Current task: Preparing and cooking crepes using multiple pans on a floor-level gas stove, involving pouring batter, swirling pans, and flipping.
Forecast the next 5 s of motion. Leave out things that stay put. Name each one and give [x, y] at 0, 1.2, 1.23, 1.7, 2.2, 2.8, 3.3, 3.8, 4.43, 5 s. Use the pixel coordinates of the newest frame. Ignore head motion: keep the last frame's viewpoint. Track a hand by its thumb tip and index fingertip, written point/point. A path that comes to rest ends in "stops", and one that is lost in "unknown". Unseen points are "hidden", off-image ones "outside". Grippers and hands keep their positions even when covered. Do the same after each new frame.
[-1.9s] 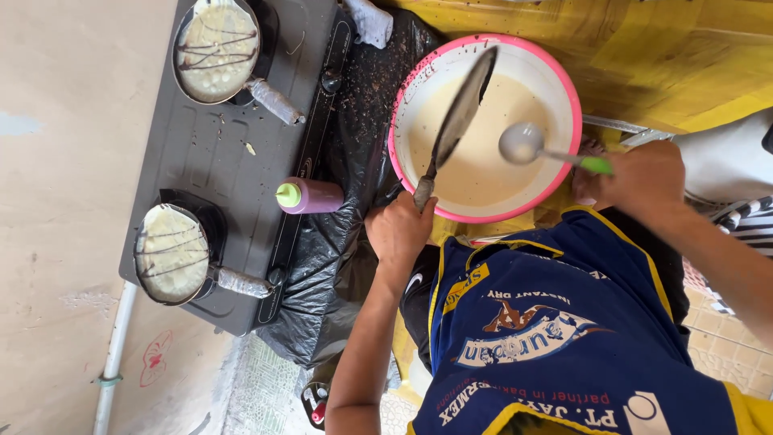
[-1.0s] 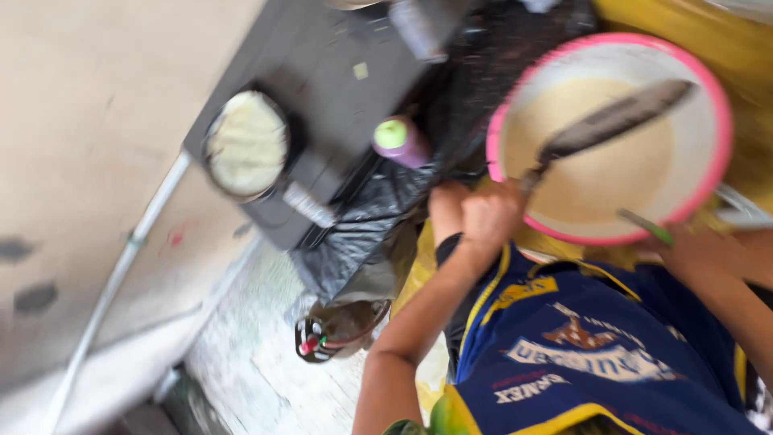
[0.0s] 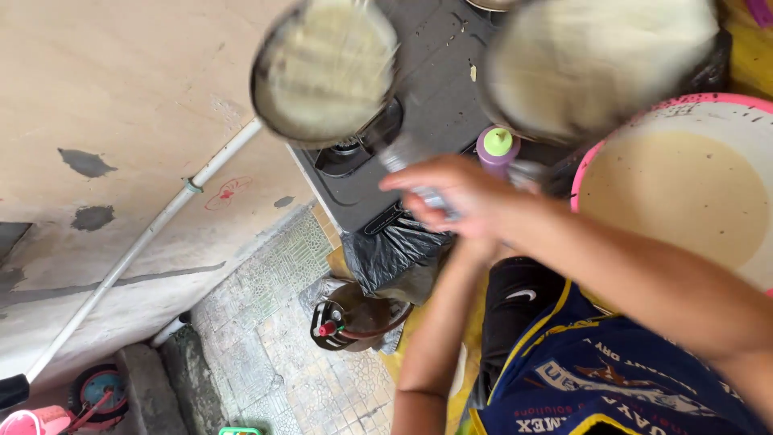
small black frying pan with wrapped handle: [598, 66] [408, 111] stops
small black frying pan with wrapped handle: [326, 70] outside outside outside [594, 67] outside outside outside outside outside
crepe with chocolate zigzag: [329, 70] outside outside outside outside outside outside outside outside hidden
left hand: [483, 188]/[487, 202] [357, 235]/[410, 248] [357, 235]/[410, 248] [424, 232]/[456, 251] [719, 296]/[697, 257] outside outside outside outside [540, 185]/[507, 172]
right hand: [402, 182]/[391, 186] outside outside outside [721, 259]/[682, 252] outside outside outside outside [532, 206]/[558, 136]

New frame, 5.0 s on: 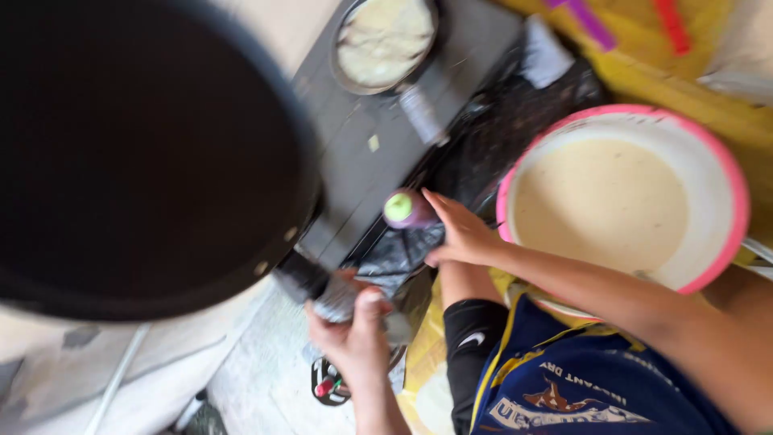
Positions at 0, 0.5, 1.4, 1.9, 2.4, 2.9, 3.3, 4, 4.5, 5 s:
small black frying pan with wrapped handle: [133, 151] [431, 220] [614, 222] [241, 228] [549, 207] [564, 203] [586, 204] [562, 162] [638, 229] [659, 211]
ladle with green handle: [657, 326] [657, 326] [657, 326] [657, 326] [657, 272] [713, 251] [681, 249] [704, 242] [733, 241] [769, 230]
purple squeeze bottle with green cap: [411, 209] [534, 221] outside [411, 231] [405, 224] stops
left hand: [378, 287]/[351, 278] [443, 321]/[438, 329] [556, 324]/[550, 325] [401, 374]/[388, 363] [513, 299]/[501, 304] [508, 269]/[484, 271] [530, 258]/[524, 276] [541, 271]/[549, 282] [582, 269]/[571, 295] [578, 302]/[570, 313]
right hand: [435, 260]/[431, 193] [521, 242]/[541, 184] [746, 269]/outside [411, 246]/[411, 203] [669, 283]/[688, 285] outside outside outside outside outside

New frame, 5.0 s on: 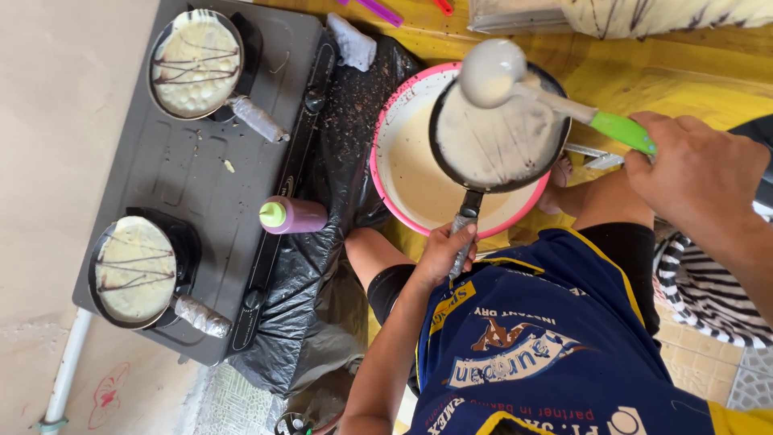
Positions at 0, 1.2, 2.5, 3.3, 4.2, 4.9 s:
small black frying pan with wrapped handle: [500, 126] [469, 152] [472, 126] [477, 117] [324, 79] [189, 66]
small black frying pan with wrapped handle: [196, 64] [196, 64] [196, 64] [196, 64] [172, 57] [511, 62]
ladle with green handle: [562, 104] [571, 122] [525, 203] [526, 208] hidden [538, 209]
left hand: [472, 227]/[472, 239] [446, 227]/[433, 235] [415, 219]/[401, 224] [417, 220]/[402, 216] [374, 181]/[384, 186] [243, 115]/[256, 113]
right hand: [643, 146]/[653, 113] [629, 161]/[640, 146] [539, 221]/[539, 210] [535, 224]/[546, 218] [225, 102]/[231, 115] [593, 160]/[567, 163]

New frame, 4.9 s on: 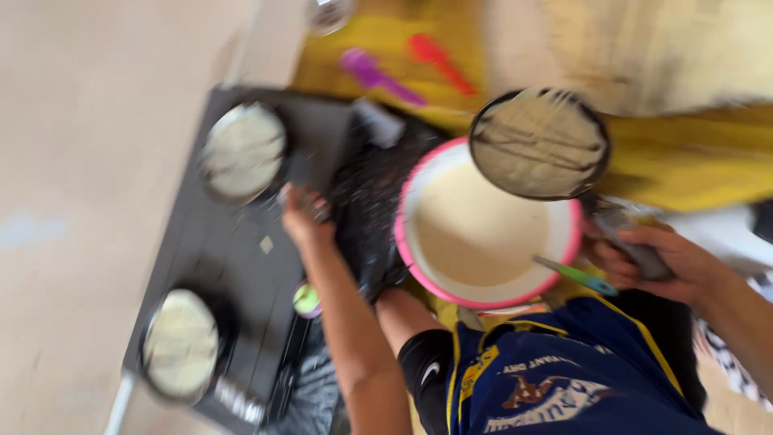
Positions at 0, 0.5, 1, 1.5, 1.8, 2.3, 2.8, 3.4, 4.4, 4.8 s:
small black frying pan with wrapped handle: [245, 152] [262, 170] stops
small black frying pan with wrapped handle: [539, 144] [631, 35] [637, 10] [308, 214] [193, 378] [257, 325] [522, 253] [532, 230] [414, 220] [463, 225]
ladle with green handle: [570, 273] [570, 273] [570, 273] [570, 273] [570, 273] [570, 273] [570, 273] [570, 273] [573, 279] [561, 229]
purple squeeze bottle with green cap: [308, 300] [308, 300] [308, 300] [328, 293] [339, 289] [374, 279] [591, 267] [646, 255] [344, 298] [344, 298]
left hand: [287, 189]/[298, 186] [323, 224]/[290, 234] [415, 279]/[378, 266] [455, 317]/[439, 303] outside/[334, 431] [358, 412]/[373, 411] [503, 333]/[499, 352] [504, 319]/[502, 334] [437, 337]/[442, 352] [456, 300]/[453, 321]
right hand: [628, 234]/[601, 234] [704, 134]/[725, 86] [723, 104]/[746, 46] [444, 281]/[414, 298] [357, 298]/[347, 238] [380, 274]/[378, 236] [557, 271]/[577, 229] [604, 247]/[643, 212] [556, 268]/[560, 269] [604, 227]/[607, 230]

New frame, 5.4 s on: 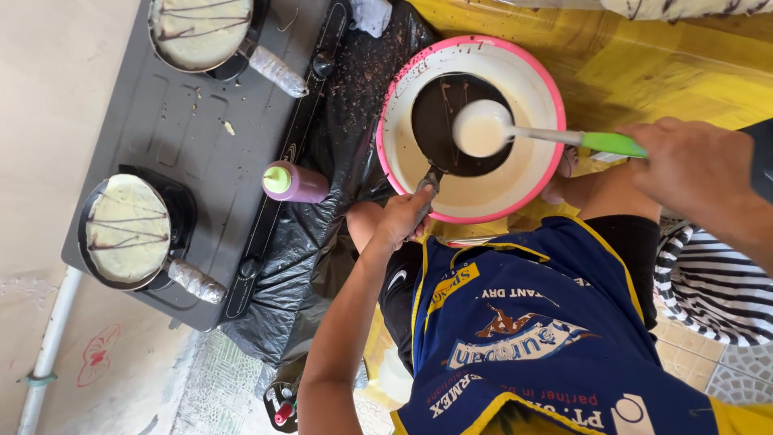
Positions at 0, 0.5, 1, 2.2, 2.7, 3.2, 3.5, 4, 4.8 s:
small black frying pan with wrapped handle: [463, 124] [433, 116] [443, 66] [534, 108] [450, 121] [483, 126] [481, 127] [488, 124] [476, 123]
ladle with green handle: [550, 135] [541, 81] [536, 111] [604, 81] [540, 166] [526, 193] [527, 197] [545, 196] [545, 196]
left hand: [427, 187]/[428, 213] [404, 195]/[420, 215] [448, 178]/[463, 195] [479, 204]/[478, 226] [402, 207]/[383, 222] [421, 207]/[393, 206] [423, 204]/[394, 204] [418, 205]/[396, 203] [432, 210]/[419, 222]
right hand: [648, 159]/[633, 127] [643, 112]/[623, 77] [638, 145]/[626, 105] [691, 144]/[691, 110] [587, 192]/[581, 168] [538, 205]/[545, 210] [541, 213]/[537, 204] [595, 208]/[597, 192] [626, 209]/[625, 206]

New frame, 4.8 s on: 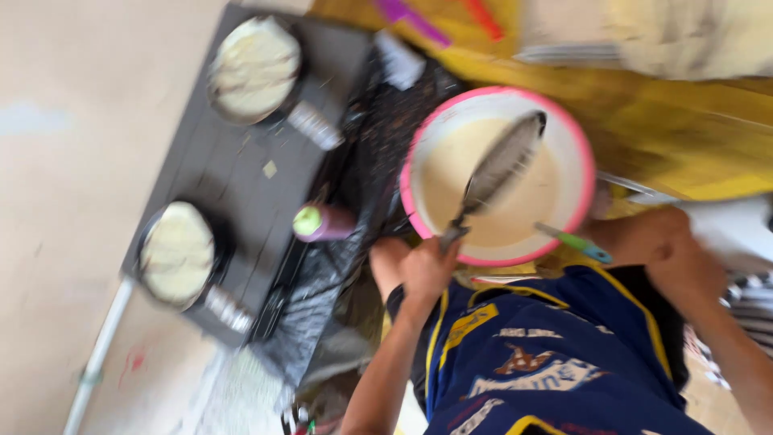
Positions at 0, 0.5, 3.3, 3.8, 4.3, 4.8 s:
small black frying pan with wrapped handle: [176, 254] [176, 254] [624, 42] [633, 61] [630, 81] [411, 159]
small black frying pan with wrapped handle: [504, 163] [483, 168] [220, 245] stops
left hand: [459, 245]/[446, 255] [420, 270]/[427, 274] unknown
right hand: [655, 254]/[655, 250] [221, 293]/[253, 290] [631, 175]/[647, 146] [639, 189]/[651, 157] [639, 223]/[648, 205] [534, 218]/[500, 268]

